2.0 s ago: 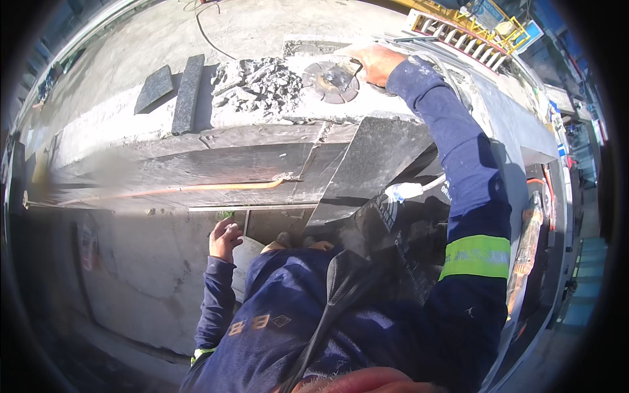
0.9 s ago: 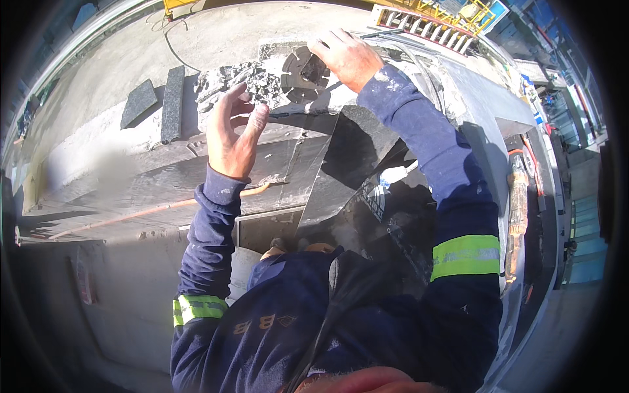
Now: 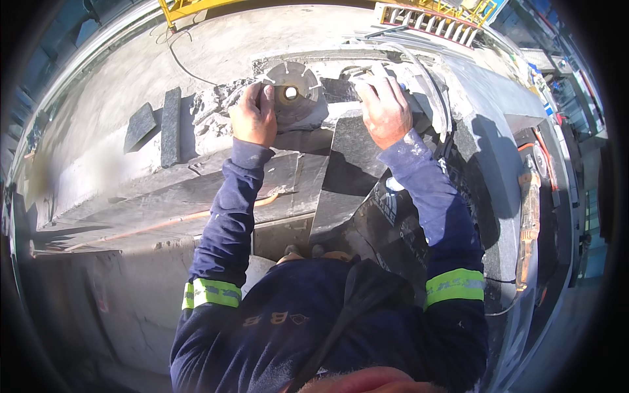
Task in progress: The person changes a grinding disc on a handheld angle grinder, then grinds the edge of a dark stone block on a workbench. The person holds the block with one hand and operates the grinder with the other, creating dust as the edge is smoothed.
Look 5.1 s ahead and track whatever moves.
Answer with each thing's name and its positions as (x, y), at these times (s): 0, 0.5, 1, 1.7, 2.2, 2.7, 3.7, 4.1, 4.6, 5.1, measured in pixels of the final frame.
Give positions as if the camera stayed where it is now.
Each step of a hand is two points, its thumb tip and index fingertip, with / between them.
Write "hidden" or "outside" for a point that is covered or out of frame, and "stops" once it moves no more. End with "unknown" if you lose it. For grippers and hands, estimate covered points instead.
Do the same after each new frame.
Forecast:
small dark stone tile piece: (340, 89) (360, 97) (365, 146) (388, 280) (364, 327) (374, 352) (361, 360) (367, 363) (349, 361) (420, 369)
left hand: (270, 88)/(266, 89) (280, 93)/(269, 88) (290, 99)/(269, 80) (287, 96)/(275, 76) (332, 92)/(340, 83) (310, 71)/(315, 53) (334, 120)/(319, 108) (299, 241)/(305, 225) (313, 229)/(309, 225) (418, 345)/(419, 340)
right hand: (365, 97)/(361, 88) (388, 106)/(384, 95) (377, 154)/(378, 146) (382, 288)/(384, 284) (357, 334)/(359, 334) (372, 355)/(370, 353) (357, 361)/(356, 360) (381, 362)/(374, 361) (358, 361)/(350, 361) (426, 378)/(418, 367)

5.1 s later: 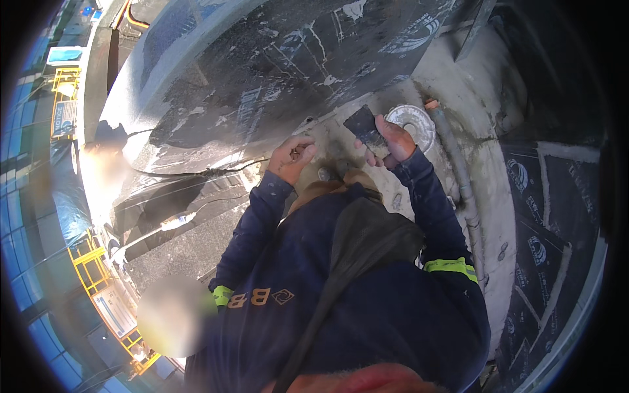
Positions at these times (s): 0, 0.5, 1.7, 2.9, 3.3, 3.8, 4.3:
small dark stone tile piece: (365, 126) (332, 125) (106, 190) (98, 177) stops
dusty orange angle grinder: (107, 150) (107, 150) (107, 150) (111, 152) (200, 177) (219, 176) (227, 146)
gray mesh grinding disc: (75, 158) (75, 158) (75, 158) (65, 164) (114, 180) (217, 204) (234, 153)
metal lock nut: hidden hidden hidden (67, 154) (127, 158) hidden hidden
left hand: (312, 153)/(311, 146) (312, 136)/(310, 130) (101, 194)/(101, 190) (96, 177)/(84, 171) (165, 189)/(120, 178) (256, 174)/(178, 170) (245, 166)/(175, 150)
right hand: (379, 113)/(359, 133) (355, 111)/(335, 121) (124, 147)/(129, 110) (119, 181)/(96, 148) (208, 214)/(172, 144) (206, 237)/(168, 135) (203, 108)/(206, 68)

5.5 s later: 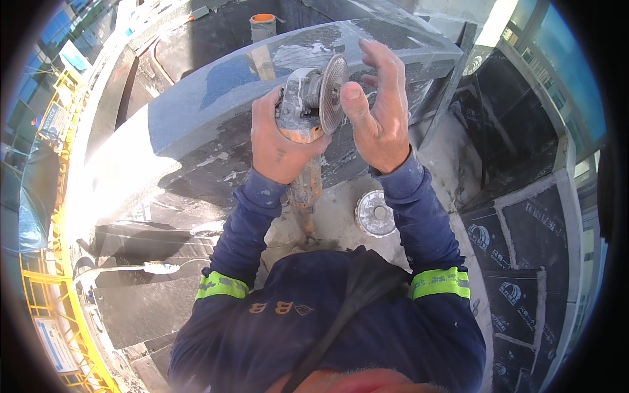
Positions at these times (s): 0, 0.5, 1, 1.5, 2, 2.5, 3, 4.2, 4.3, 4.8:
dusty orange angle grinder: (304, 157) (313, 176) (311, 173) (303, 170) (278, 170) (289, 170) (262, 182) (245, 197) (249, 196) (252, 201)
gray mesh grinding disc: (333, 93) (291, 90) (281, 94) (274, 94) (241, 104) (209, 137) (191, 166) (232, 75) stops
metal lock nut: (337, 93) (311, 91) (281, 91) (268, 90) (233, 102) (215, 124) (259, 55) hidden hidden hidden
left hand: (324, 136)/(287, 87) (318, 132)/(273, 101) (314, 132)/(278, 104) (303, 131)/(270, 106) (272, 134)/(242, 115) (261, 147)/(221, 145) (235, 169)/(208, 171) (231, 176)/(201, 176) (235, 176)/(201, 175) (244, 172)/(197, 176)
right hand: (326, 98)/(354, 47) (290, 116)/(285, 82) (295, 95)/(286, 79) (275, 96)/(266, 79) (240, 103)/(229, 84) (216, 133)/(199, 113) (256, 64)/(248, 52) (215, 117)/(208, 99) (205, 162)/(191, 145) (213, 167)/(199, 156)

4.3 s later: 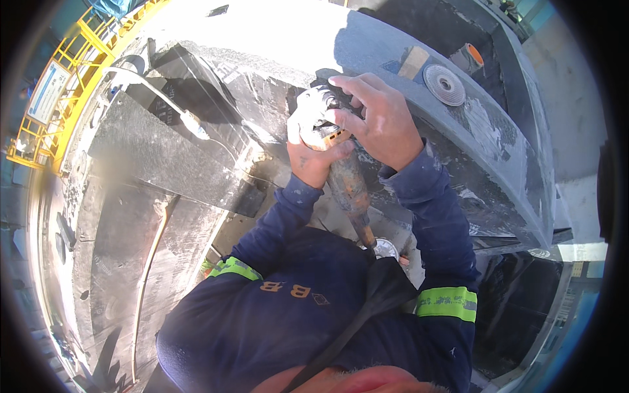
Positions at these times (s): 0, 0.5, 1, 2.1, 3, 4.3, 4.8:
dusty orange angle grinder: (344, 175) (343, 182) (343, 175) (347, 174) (336, 169) (231, 226) (161, 246)
gray mesh grinding disc: (444, 84) (444, 84) (444, 84) (444, 84) (424, 102) (426, 80) (418, 81)
metal backing flange washer: (331, 103) (347, 112) (357, 99) (339, 100) (321, 102) (150, 211) (116, 254)
left hand: (350, 146)/(323, 110) (359, 151)/(320, 108) (351, 141)/(321, 106) (353, 142)/(322, 104) (343, 140)/(309, 108) (186, 221)/(171, 210) (136, 250)/(125, 248)
right hand: (346, 111)/(349, 84) (349, 123)/(350, 103) (360, 110)/(366, 86) (348, 115)/(347, 86) (436, 119)/(436, 103) (377, 87)/(391, 58) (110, 144)/(102, 131)

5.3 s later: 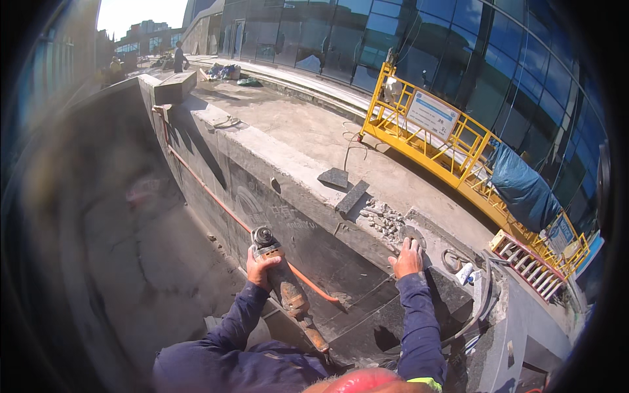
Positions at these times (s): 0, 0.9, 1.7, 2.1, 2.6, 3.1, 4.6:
segmented diamond cutting blade: (413, 238) (435, 372) outside outside outside outside outside
dusty orange angle grinder: (285, 285) (317, 355) outside outside outside outside outside
metal backing flange washer: (262, 235) (311, 297) hidden hidden hidden hidden hidden
left hand: (279, 260)/(265, 243) (319, 331)/(315, 302) outside outside outside outside outside
right hand: (389, 258)/(408, 238) (444, 357)/(448, 346) unknown

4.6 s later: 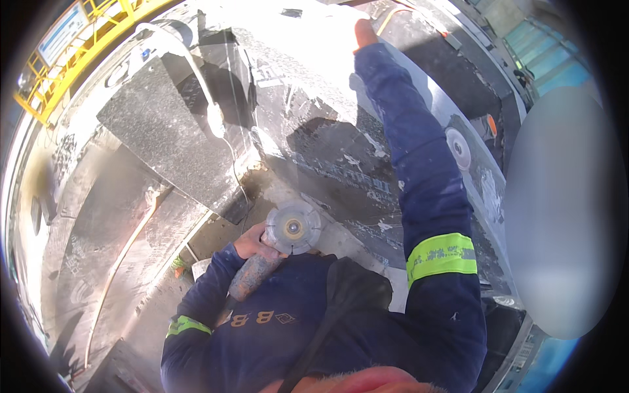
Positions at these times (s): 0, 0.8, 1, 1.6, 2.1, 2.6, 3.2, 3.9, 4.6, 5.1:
segmented diamond cutting blade: (294, 227) (341, 240) (351, 246) (352, 244) (348, 243) (347, 243) (347, 245) (338, 248) (333, 226) (328, 225)
dusty orange angle grinder: (255, 270) (288, 267) (298, 274) (299, 276) (294, 277) (291, 276) (290, 278) (293, 273) (296, 268) (290, 265)
metal lock nut: hidden (484, 178) (486, 182) (361, 245) (354, 244) (352, 243) (348, 244) hidden hidden hidden
left hand: (276, 259)/(289, 229) (317, 261)/(330, 243) (328, 267)/(341, 247) (333, 266)/(345, 239) (329, 267)/(343, 240) (327, 265)/(338, 240) (325, 267)/(337, 243) (322, 265)/(337, 241) (319, 254)/(327, 235) (311, 253)/(318, 235)
right hand: (328, 49)/(328, 35) (484, 179)/(485, 169) (485, 188)/(489, 174) (364, 250)/(362, 233) (360, 253)/(356, 236) (357, 255)/(356, 235) (358, 265)/(365, 244) (348, 269)/(338, 235) (344, 247)/(345, 235) (339, 245)/(341, 232)

